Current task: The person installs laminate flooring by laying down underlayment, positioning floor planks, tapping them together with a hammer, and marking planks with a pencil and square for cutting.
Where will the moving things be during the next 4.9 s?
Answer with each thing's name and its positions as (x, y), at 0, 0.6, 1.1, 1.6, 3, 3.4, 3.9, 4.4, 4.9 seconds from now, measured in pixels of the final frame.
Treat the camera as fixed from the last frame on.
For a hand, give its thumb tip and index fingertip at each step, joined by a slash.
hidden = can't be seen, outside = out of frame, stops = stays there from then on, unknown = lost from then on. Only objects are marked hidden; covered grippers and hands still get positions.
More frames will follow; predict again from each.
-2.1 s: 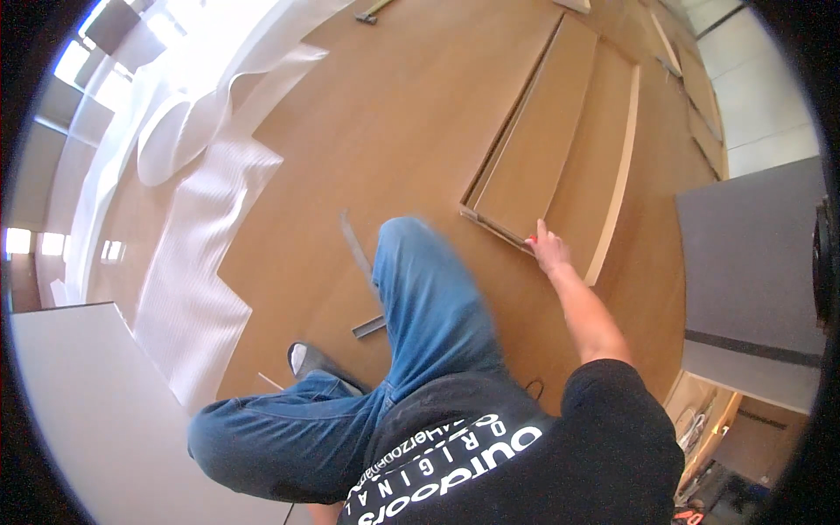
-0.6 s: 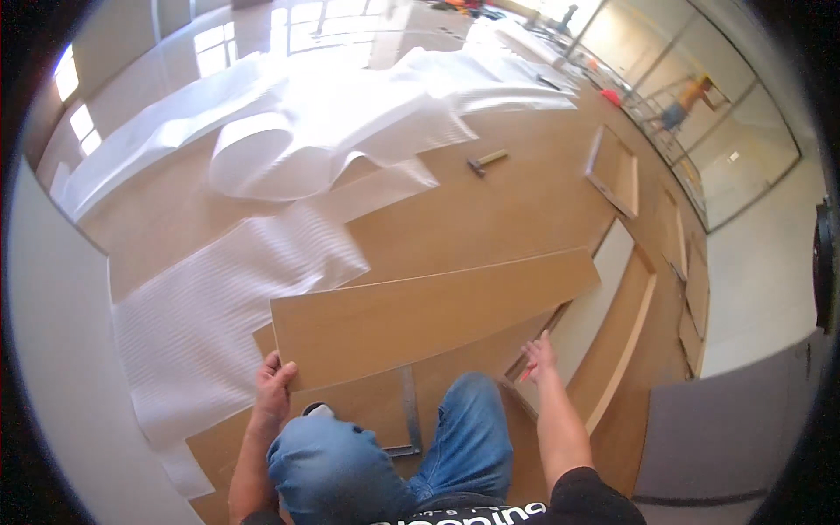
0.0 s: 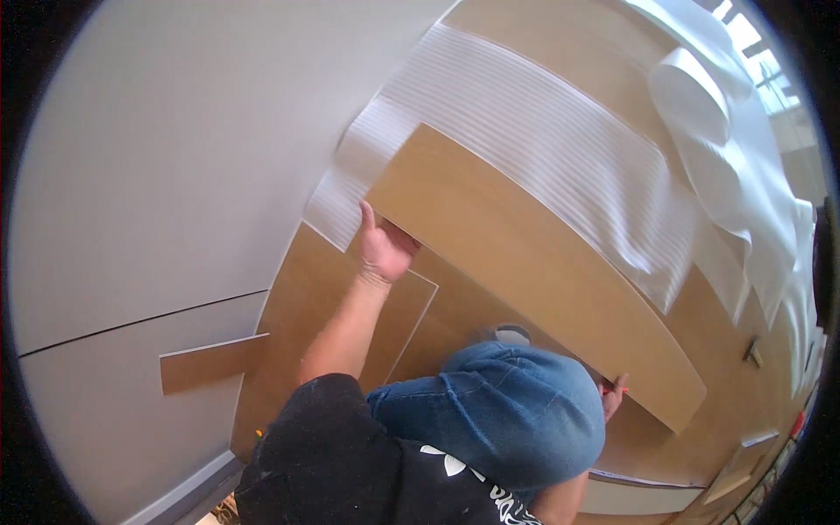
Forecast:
long wood-look floor plank: (549, 269) (521, 250) (506, 247) (545, 275) (535, 258) (517, 249) (533, 275) (529, 284) (525, 290)
red pencil: (622, 390) (575, 332) (558, 324) (543, 348) (578, 372) (579, 374) (576, 375) (678, 339) (673, 330)
left hand: (384, 202)/(417, 193) (371, 182)/(385, 186) (388, 204)/(393, 203) (408, 215)/(416, 218) (419, 200)/(426, 205) (417, 204)/(420, 205) (406, 201)/(413, 205) (393, 192)/(399, 197) (389, 191)/(395, 196)
right hand: (621, 375)/(614, 370) (568, 317)/(557, 323) (549, 310)/(541, 315) (569, 322)/(555, 321) (599, 351)/(591, 350) (601, 351)/(593, 350) (592, 352)/(579, 347) (698, 338)/(674, 332) (668, 319)/(667, 314)

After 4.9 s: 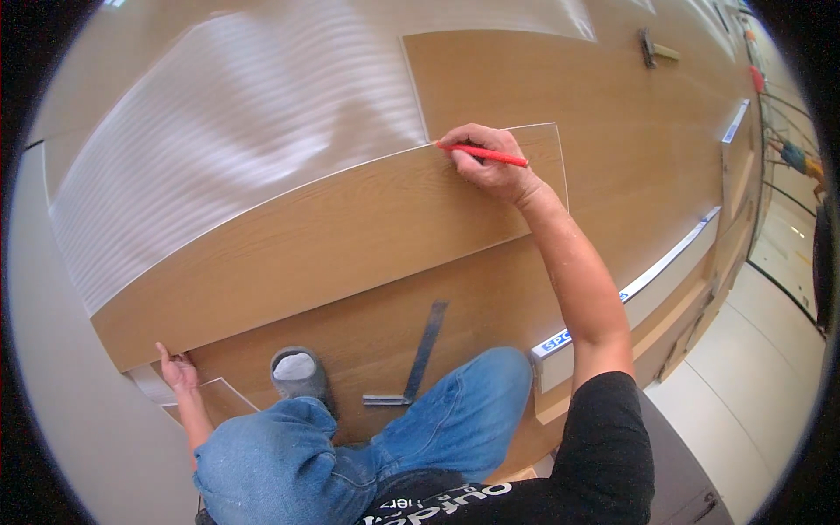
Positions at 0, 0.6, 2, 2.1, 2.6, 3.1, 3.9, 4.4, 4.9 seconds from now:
long wood-look floor plank: (328, 236) (332, 239) (232, 65) (236, 53) (226, 78) (225, 67) (243, 50) (270, 57) (271, 55)
red pencil: (483, 154) (483, 156) hidden hidden hidden hidden (512, 19) (449, 18) (452, 20)
left hand: (158, 342)/(165, 334) (157, 342)/(164, 334) (98, 210)/(103, 205) (101, 191)/(105, 187) (107, 199)/(111, 192) (100, 207)/(106, 203) (104, 199)/(107, 199) (104, 204)/(108, 204) (99, 206)/(104, 205)
right hand: (457, 149)/(450, 144) (455, 152)/(448, 149) (634, 31)/(632, 32) (635, 17)/(633, 20) (582, 8)/(584, 15) outside outside (412, 35)/(409, 36) (419, 37)/(411, 38)

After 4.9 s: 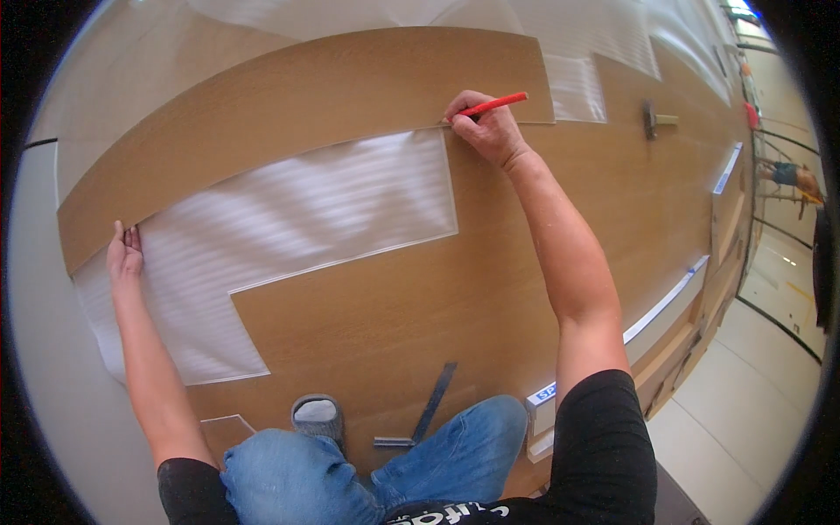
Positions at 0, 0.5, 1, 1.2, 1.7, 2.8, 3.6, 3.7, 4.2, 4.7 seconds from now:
long wood-look floor plank: (302, 100) (304, 100) (309, 99) (295, 99) (301, 90) (338, 217) (344, 244) stops
red pencil: (487, 106) (485, 108) (490, 108) (502, 97) (564, 96) (441, 384) (477, 371) (471, 370) (470, 360) (471, 361)
metal try square: (430, 408) (430, 408) (430, 408) (430, 408) (430, 408) (430, 408) (463, 346) (469, 339) (487, 322) (484, 314)
left hand: (118, 222)/(123, 221) (121, 222)/(126, 221) (125, 216)/(129, 219) (120, 220)/(124, 222) (122, 204)/(130, 200) (187, 317)/(186, 333) (408, 372)/(421, 356) (413, 363)/(425, 347) (424, 346)/(435, 324) (423, 348)/(421, 333)
right hand: (456, 120)/(449, 120) (455, 122)/(450, 118) (458, 119)/(452, 121) (464, 101)/(458, 102) (566, 92)/(572, 88) (424, 387)/(450, 379) (463, 364)/(482, 348) (459, 364)/(474, 350) (460, 353)/(471, 340) (462, 353)/(471, 341)

